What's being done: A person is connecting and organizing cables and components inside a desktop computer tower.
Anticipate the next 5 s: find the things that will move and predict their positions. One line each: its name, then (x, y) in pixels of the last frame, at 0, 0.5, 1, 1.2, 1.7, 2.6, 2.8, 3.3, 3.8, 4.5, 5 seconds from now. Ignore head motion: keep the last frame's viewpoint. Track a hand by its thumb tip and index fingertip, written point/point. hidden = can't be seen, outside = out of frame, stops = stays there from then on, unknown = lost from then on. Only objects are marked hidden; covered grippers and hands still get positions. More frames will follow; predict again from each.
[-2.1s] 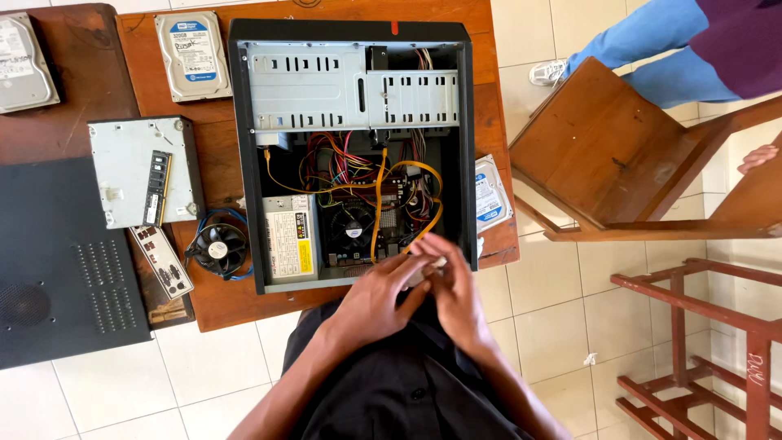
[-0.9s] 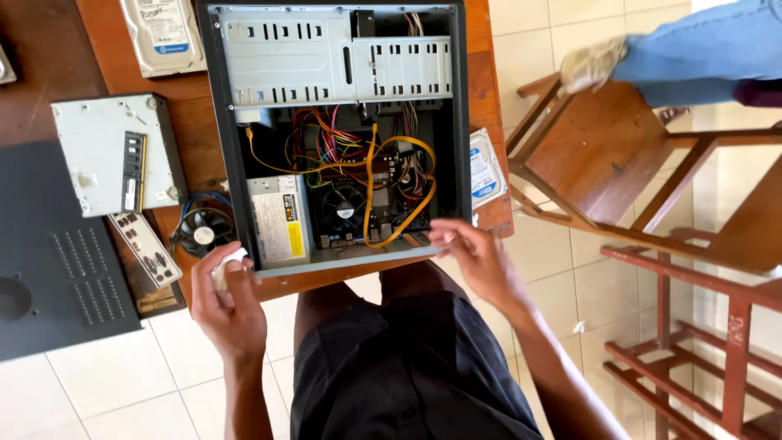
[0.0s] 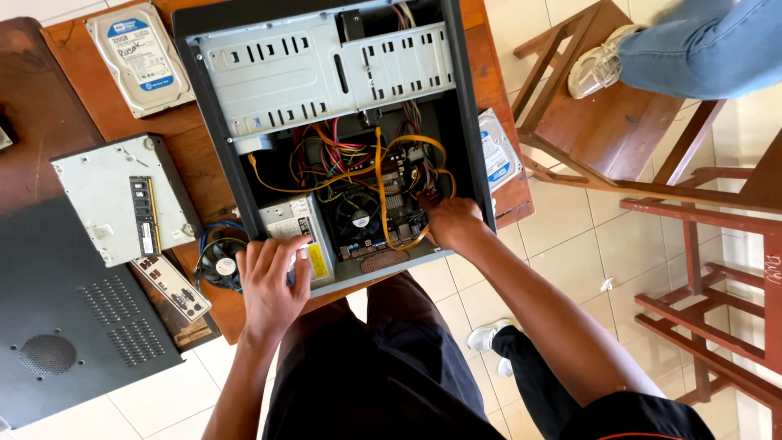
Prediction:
crumpled white tissue: (293, 258) (297, 254) (353, 237) (385, 209) (375, 216) (354, 232) (278, 261) (250, 267) (248, 266) (247, 265) (262, 269)
multicolored power cable with black connectors: (342, 147) (342, 147) (342, 147) (342, 147) (342, 147) (342, 147) (342, 147) (342, 147) (342, 147) (332, 163) (330, 185)
left hand: (298, 251)/(309, 238) (298, 253)/(308, 236) (362, 238)/(365, 227) (379, 212)/(386, 201) (417, 203)/(431, 182) (350, 241)/(364, 229) (281, 259)/(305, 253) (265, 254)/(246, 246) (263, 250)/(243, 243) (265, 248)/(246, 241) (283, 251)/(269, 235)
right hand: (429, 243)/(436, 222) (431, 235)/(418, 201) (434, 229)/(412, 191) (448, 225)/(428, 187) (503, 223)/(486, 209) (498, 220)/(482, 213) (496, 219)/(494, 228) (501, 219)/(488, 237) (384, 166)/(387, 149) (350, 193)/(345, 166) (350, 246)/(332, 199)

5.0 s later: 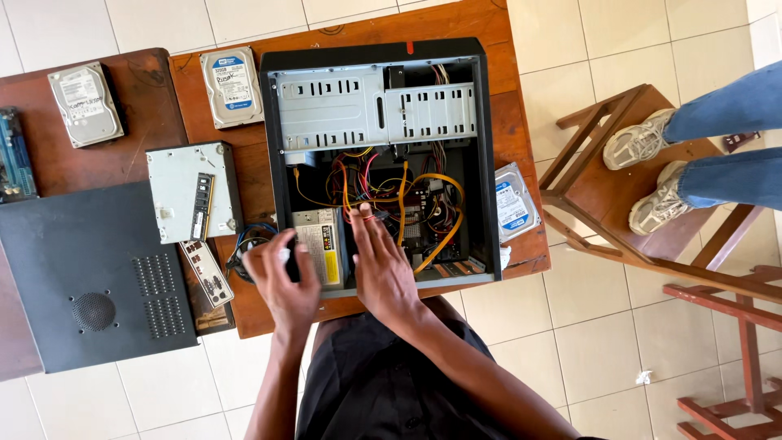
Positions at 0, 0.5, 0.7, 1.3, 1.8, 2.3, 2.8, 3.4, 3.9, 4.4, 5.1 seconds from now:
crumpled white tissue: (282, 255) (290, 241) (293, 236) (299, 238) (319, 230) hidden hidden hidden hidden (355, 188) hidden
multicolored power cable with black connectors: (357, 202) (323, 200) (321, 202) (346, 199) (357, 208) (382, 187) (390, 176) (384, 176) (386, 180) (379, 169) (386, 168)
left hand: (303, 245)/(295, 228) (323, 215)/(327, 213) (305, 218)/(312, 217) (316, 219)/(320, 214) (334, 218)/(339, 212) (361, 182)/(365, 171) (379, 186)/(382, 181) (382, 197)/(375, 179) (379, 197)/(379, 187) (371, 186)/(373, 179) (372, 190)/(373, 184)
right hand: (362, 254)/(353, 209) (365, 241)/(350, 231) (364, 186)/(382, 160) (369, 203)/(359, 192) (379, 213)/(368, 202) (397, 189)/(399, 181) (394, 180)/(398, 170) (382, 181)/(383, 168) (380, 187)/(378, 174) (381, 190)/(377, 178) (374, 231)/(377, 227)

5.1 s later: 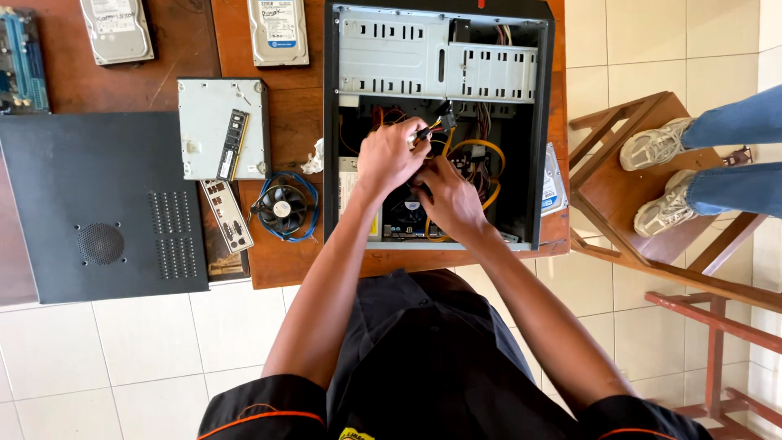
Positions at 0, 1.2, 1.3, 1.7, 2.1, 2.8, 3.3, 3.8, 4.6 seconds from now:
crumpled white tissue: hidden (382, 126) (384, 126) (381, 125) (382, 124) (381, 126) (380, 132) (390, 131) (275, 212)
multicolored power cable with black connectors: (433, 128) (401, 107) (403, 107) (401, 106) (401, 105) (401, 107) (401, 111) (421, 109) (418, 130)
black CPU cooler fan: (412, 203) (416, 199) (415, 201) (420, 192) (421, 189) (421, 189) (422, 191) (421, 192) (414, 197)
left hand: (426, 143)/(426, 138) (406, 115)/(408, 108) (407, 115)/(409, 108) (404, 113)/(408, 108) (404, 115)/(408, 108) (407, 116)/(410, 108) (407, 116)/(408, 108) (415, 121)/(405, 98) (290, 200)/(278, 180)
right hand: (417, 188)/(421, 184) (413, 208)/(425, 191) (413, 209)/(424, 191) (414, 201)/(429, 185) (413, 197)/(428, 181) (415, 196)/(427, 182) (418, 198)/(427, 181) (419, 200)/(428, 182) (412, 205)/(425, 187)

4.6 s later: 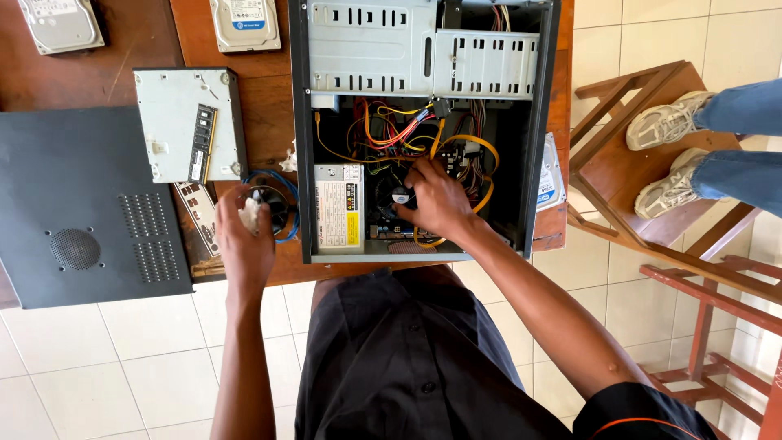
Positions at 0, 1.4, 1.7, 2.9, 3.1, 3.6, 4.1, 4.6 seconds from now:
left hand: (262, 209)/(247, 188) (257, 219)/(252, 189) (280, 203)/(281, 174) (394, 206)/(408, 185) (397, 195)/(413, 181) (393, 197)/(404, 187) (399, 214)/(399, 194) (412, 217)/(410, 196)
right hand: (396, 206)/(410, 187) (405, 204)/(417, 186) (400, 208)/(414, 188) (439, 174)/(431, 168) (462, 195)/(456, 187) (453, 260)/(454, 244) (464, 255)/(460, 244) (468, 258)/(463, 244)

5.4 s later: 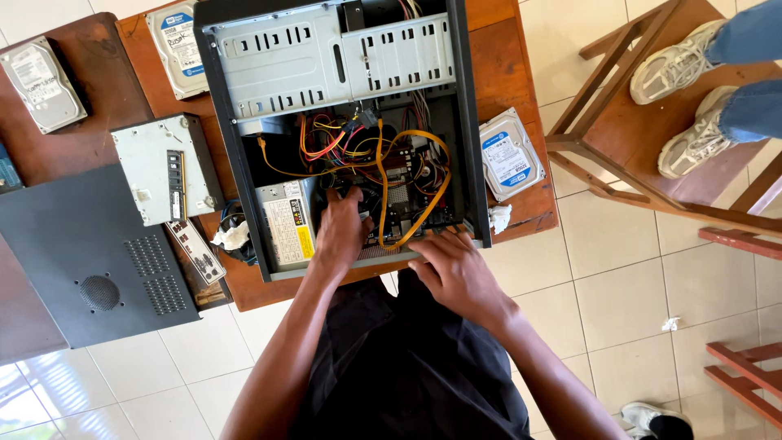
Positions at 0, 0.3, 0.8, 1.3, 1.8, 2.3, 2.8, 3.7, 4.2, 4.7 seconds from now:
left hand: (371, 224)/(365, 204) (367, 226)/(361, 207) (369, 224)/(363, 202) (369, 222)/(366, 202) (371, 221)/(366, 201) (371, 220)/(366, 199) (366, 221)/(365, 198) (353, 206)/(363, 193) (347, 198)/(357, 189) (359, 207)/(368, 198)
right hand: (412, 260)/(404, 245) (408, 213)/(378, 201) (421, 193)/(395, 172) (423, 189)/(400, 169) (420, 190)/(398, 171) (409, 188)/(395, 173) (406, 195)/(389, 177) (384, 183)/(398, 194) (365, 182)/(394, 186) (377, 221)/(402, 221)

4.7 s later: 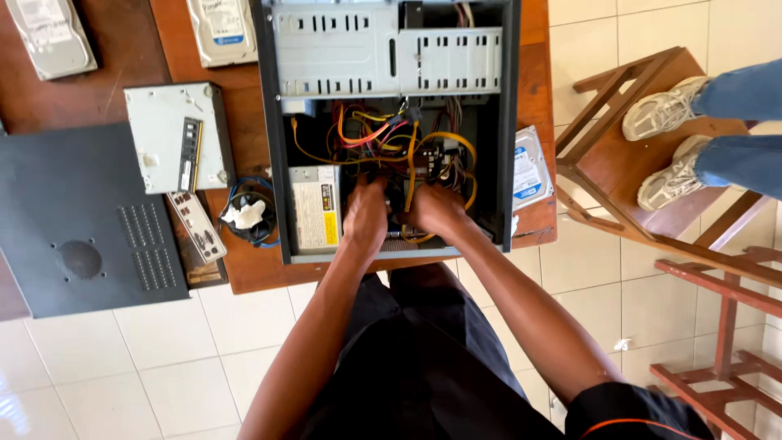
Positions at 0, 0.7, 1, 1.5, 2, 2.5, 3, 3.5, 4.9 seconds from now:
left hand: (378, 197)/(386, 189) (378, 204)/(385, 188) (379, 203)/(384, 184) (377, 204)/(385, 184) (372, 201)/(384, 178) (377, 201)/(385, 182) (374, 202)/(385, 182) (384, 212)/(387, 185) (412, 226)/(382, 217)
right hand: (395, 213)/(418, 215) (402, 223)/(402, 225) (403, 220)/(401, 219) (404, 217)/(404, 216) (403, 218)/(403, 216) (405, 216)/(404, 216) (402, 219)/(404, 221) (401, 220)/(407, 217) (384, 185)/(397, 180)

